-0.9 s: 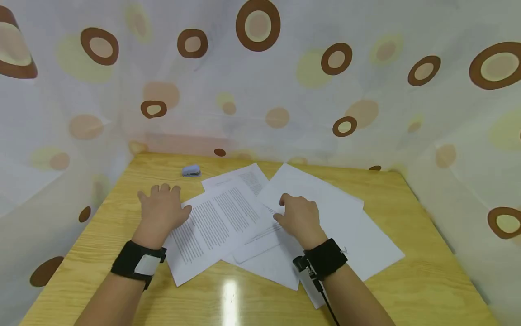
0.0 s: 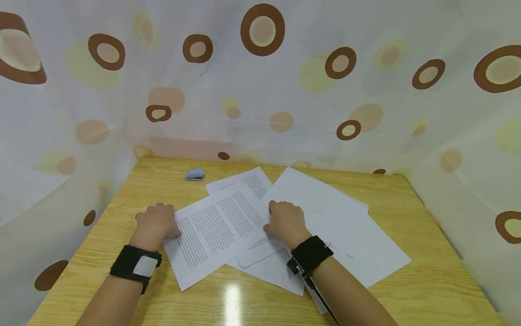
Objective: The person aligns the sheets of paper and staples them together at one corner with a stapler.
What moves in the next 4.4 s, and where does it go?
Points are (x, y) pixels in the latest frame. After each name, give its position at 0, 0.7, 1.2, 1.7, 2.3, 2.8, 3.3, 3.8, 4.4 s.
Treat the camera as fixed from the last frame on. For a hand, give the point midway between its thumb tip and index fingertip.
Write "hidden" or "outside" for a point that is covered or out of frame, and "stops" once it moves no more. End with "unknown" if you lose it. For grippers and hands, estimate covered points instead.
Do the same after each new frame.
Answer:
printed sheet of paper: (218, 230) (218, 231) (216, 234) (214, 237) (216, 239) (225, 236) (236, 240) (247, 246) (255, 253)
left hand: (183, 223) (178, 219) (177, 218) (173, 223) (174, 230) (181, 235) (190, 246) (200, 257) (208, 271)
right hand: (275, 219) (277, 221) (276, 222) (279, 216) (283, 209) (292, 204) (301, 200) stops

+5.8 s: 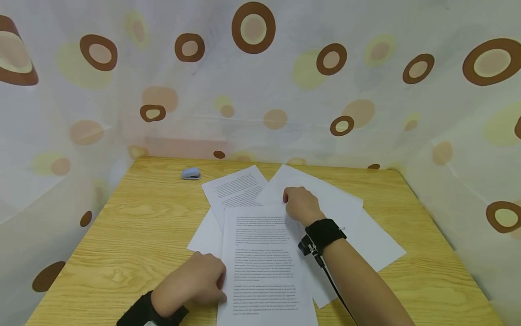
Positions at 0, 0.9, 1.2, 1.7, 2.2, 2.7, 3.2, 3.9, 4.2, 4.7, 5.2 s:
left hand: (229, 289) (239, 241) (245, 230) (254, 216) (267, 207) (274, 200) (269, 197) (276, 195) stops
right hand: (293, 202) (309, 202) (321, 203) (338, 205) (354, 210) (361, 213) (363, 223) (358, 220) (356, 219) (357, 215) (357, 215)

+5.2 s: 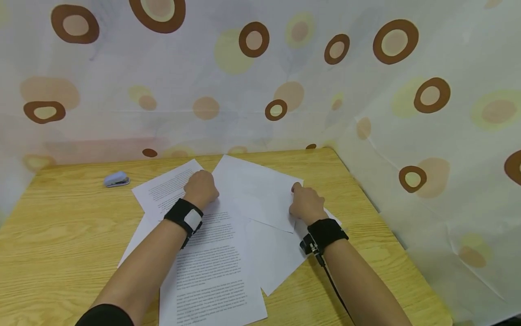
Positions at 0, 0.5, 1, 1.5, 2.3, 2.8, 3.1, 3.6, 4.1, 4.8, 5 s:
blank white sheet of paper: (252, 189) (252, 190) (253, 188) (253, 188) (254, 189) (256, 182) (257, 177) (256, 172) (255, 173) (249, 180) (245, 185)
left hand: (219, 187) (218, 184) (218, 185) (218, 188) (211, 183) (212, 172) (213, 166) (211, 159) (209, 156) (208, 150) (209, 151)
right hand: (298, 197) (295, 196) (297, 197) (299, 198) (301, 193) (304, 186) (305, 182) (304, 176) (301, 177) (290, 191) (284, 200)

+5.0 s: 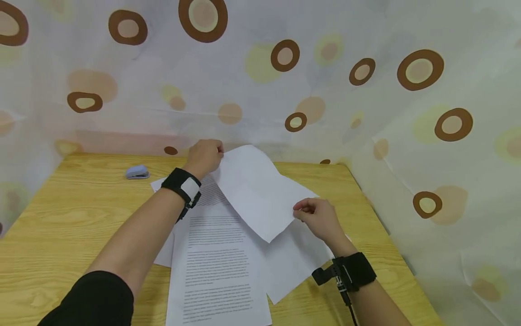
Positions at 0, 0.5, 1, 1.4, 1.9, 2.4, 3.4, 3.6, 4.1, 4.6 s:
blank white sheet of paper: (260, 191) (252, 198) (241, 205) (232, 218) (222, 231) (217, 245) (215, 261) (215, 263) (213, 268) (215, 277)
left hand: (230, 154) (225, 155) (220, 156) (219, 164) (213, 176) (211, 186) (207, 198) (208, 199) stops
right hand: (299, 209) (282, 229) (264, 252) (249, 270) (240, 284) (235, 298) (235, 322) outside outside (248, 310)

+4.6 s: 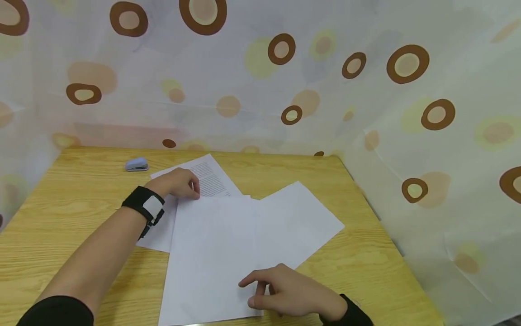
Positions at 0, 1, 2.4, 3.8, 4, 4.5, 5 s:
left hand: (207, 195) (217, 188) (266, 205) stops
right hand: (251, 290) (271, 248) (297, 234) (323, 230) (327, 228) (335, 225) (334, 228)

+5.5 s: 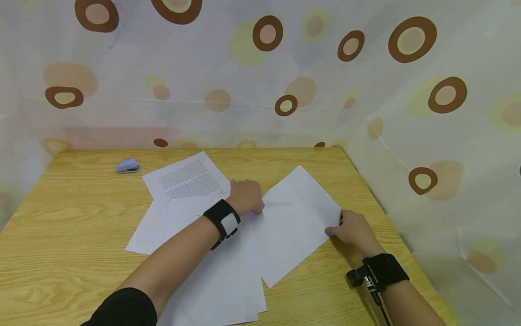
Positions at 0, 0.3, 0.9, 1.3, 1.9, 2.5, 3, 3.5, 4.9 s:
blank white sheet of paper: (289, 221) (289, 223) (292, 221) (301, 217) (312, 207) (314, 207) (305, 206) (292, 214) (248, 224)
left hand: (262, 204) (258, 199) (259, 197) (264, 198) (277, 196) (280, 196) (273, 194) (261, 202) (211, 214)
right hand: (336, 225) (336, 223) (330, 224) (338, 213) (352, 197) (352, 195) (344, 196) (334, 201) (294, 205)

